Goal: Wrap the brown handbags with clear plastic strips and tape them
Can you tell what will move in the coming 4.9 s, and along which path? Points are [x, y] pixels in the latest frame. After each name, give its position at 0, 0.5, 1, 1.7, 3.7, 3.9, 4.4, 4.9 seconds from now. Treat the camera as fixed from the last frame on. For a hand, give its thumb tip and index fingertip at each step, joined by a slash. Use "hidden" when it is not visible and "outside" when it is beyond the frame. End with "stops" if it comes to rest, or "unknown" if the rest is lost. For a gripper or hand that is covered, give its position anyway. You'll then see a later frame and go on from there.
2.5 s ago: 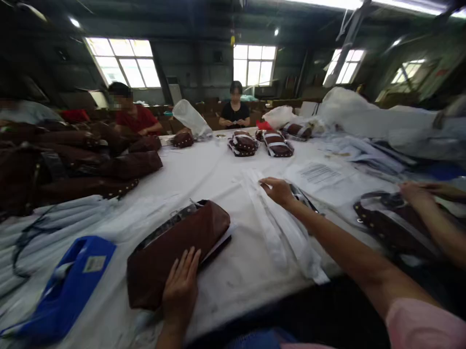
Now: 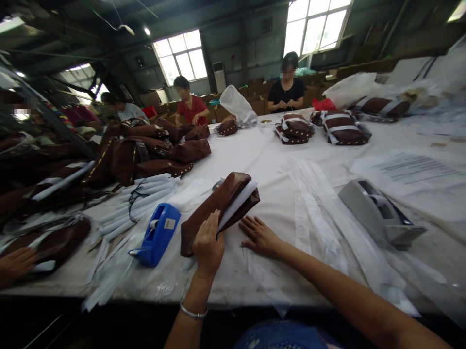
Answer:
brown leather handbag: [218, 210] [234, 231] [189, 186] [228, 235] [234, 236] stops
clear plastic strip: [261, 264] [267, 281] [267, 281] [267, 281] [267, 281] [267, 281] [239, 204] [245, 207]
left hand: [219, 228]/[219, 210] [229, 260]/[244, 249] [190, 211]/[171, 202] [235, 254]/[230, 250] [246, 263]/[250, 242] stops
right hand: [241, 243]/[238, 223] [283, 248]/[280, 255] [259, 243]/[249, 243] [268, 235]/[261, 222] [246, 204]/[249, 201] [247, 205]/[249, 203] [242, 194]/[241, 174] [248, 203]/[244, 203]

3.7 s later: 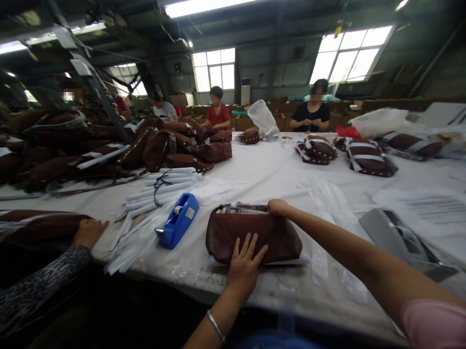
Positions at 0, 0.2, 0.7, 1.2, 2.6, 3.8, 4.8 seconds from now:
clear plastic strip: [284, 283] [284, 283] [274, 203] [274, 208] [280, 235] [281, 244] [280, 237]
left hand: [260, 264]/[267, 245] [260, 266]/[268, 245] [259, 266]/[268, 245] [258, 266]/[268, 245] [262, 264]/[280, 249] stops
right hand: [263, 210]/[266, 208] [264, 210]/[266, 209] [266, 198]/[266, 180] [270, 208]/[265, 207] [291, 266]/[280, 261] [300, 282]/[291, 277] [305, 317]/[291, 311]

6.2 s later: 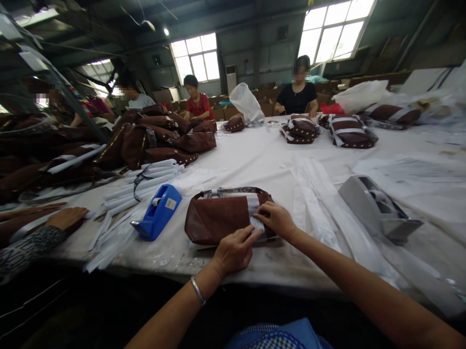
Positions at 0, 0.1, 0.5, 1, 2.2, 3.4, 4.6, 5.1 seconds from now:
brown leather handbag: [229, 217] [230, 217] [233, 216] [226, 219] [224, 219] [231, 218] [228, 212] [221, 207]
clear plastic strip: [254, 211] [255, 211] [257, 215] [256, 214] [256, 216] [255, 216] [250, 205] [239, 192]
left hand: [249, 247]/[261, 231] [248, 248]/[262, 229] [248, 245]/[258, 220] [246, 241]/[256, 220] [247, 241]/[257, 221] [249, 248]/[255, 224] [216, 246]/[214, 228] [205, 237]/[205, 221]
right hand: [255, 214]/[258, 214] [255, 212]/[259, 213] [285, 205]/[286, 202] [392, 201]/[389, 209] [447, 248]/[420, 242] [252, 179]/[252, 177] [238, 238]/[239, 236] [271, 242]/[267, 224]

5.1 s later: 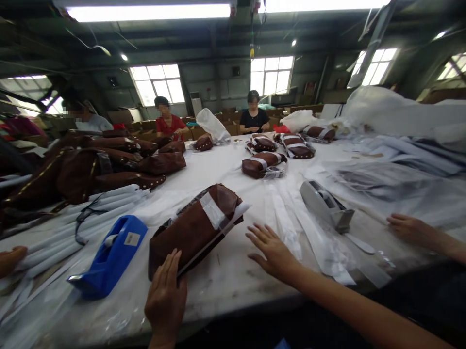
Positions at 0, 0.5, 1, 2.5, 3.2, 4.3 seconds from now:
brown leather handbag: [195, 231] [195, 232] [195, 232] [187, 220] [180, 214] [174, 213]
clear plastic strip: [213, 210] [213, 212] [213, 212] [187, 208] [182, 203] [168, 212]
clear plastic strip: [272, 213] [272, 213] [279, 225] [228, 247] [225, 255] hidden
left hand: [178, 270]/[177, 252] [179, 272]/[178, 252] [179, 273]/[177, 252] [169, 265]/[156, 253] [166, 262]/[152, 252] [154, 265]/[137, 257]
right hand: [250, 257]/[244, 239] [255, 286]/[245, 292] [277, 231]/[281, 219] [218, 210]/[216, 197] [200, 222]/[195, 222] unknown

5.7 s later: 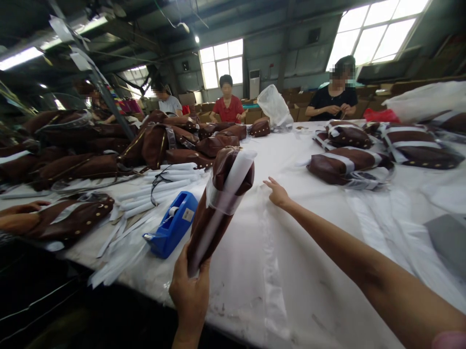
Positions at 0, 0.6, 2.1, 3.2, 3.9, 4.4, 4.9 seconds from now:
brown leather handbag: [221, 204] [225, 203] [237, 211] [337, 271] [336, 269] [337, 273] [339, 277]
clear plastic strip: [220, 198] [225, 195] [242, 194] [403, 305] [399, 303] [396, 306] [389, 289]
clear plastic strip: [271, 262] [284, 260] [303, 270] [309, 338] [309, 338] [309, 338] [273, 221]
left hand: [204, 254]/[189, 242] [208, 253]/[193, 239] [215, 255]/[203, 237] [296, 297]/[314, 289] [299, 298]/[311, 286] stops
right hand: [272, 194]/[262, 183] [267, 218]/[269, 196] [321, 332]/[304, 291] [301, 226]/[282, 225] [276, 219]/[270, 221] [275, 220]/[272, 224] [280, 222]/[275, 222]

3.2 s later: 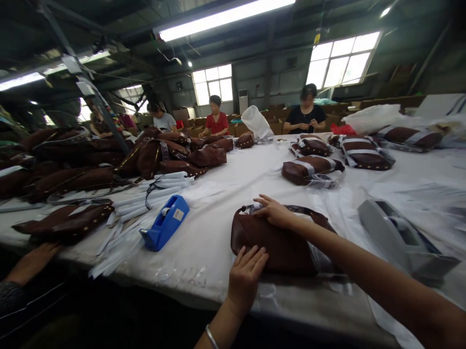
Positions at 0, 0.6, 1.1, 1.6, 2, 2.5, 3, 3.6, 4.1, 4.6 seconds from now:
clear plastic strip: [319, 254] [316, 253] [313, 254] [310, 245] [309, 243] [313, 249] [316, 256] [317, 257] [310, 232] [313, 241]
clear plastic strip: [267, 291] [267, 291] [267, 291] [244, 212] [247, 211] [252, 207] [252, 203] [252, 198] [263, 241] [260, 253]
left hand: [256, 262]/[269, 255] [259, 263]/[268, 255] [259, 263]/[268, 254] [260, 264]/[268, 255] [259, 264]/[268, 254] [258, 263]/[268, 255] [259, 263]/[268, 255] [257, 263]/[268, 255] [257, 265]/[267, 255] [251, 262]/[254, 250]
right hand: [267, 215]/[253, 216] [252, 214]/[248, 216] [250, 214]/[248, 218] [251, 213]/[248, 214] [249, 210]/[239, 205] [259, 214]/[263, 212] [247, 197]/[250, 191] [253, 200]/[256, 178] [259, 221]/[251, 213] [268, 270]/[254, 263]

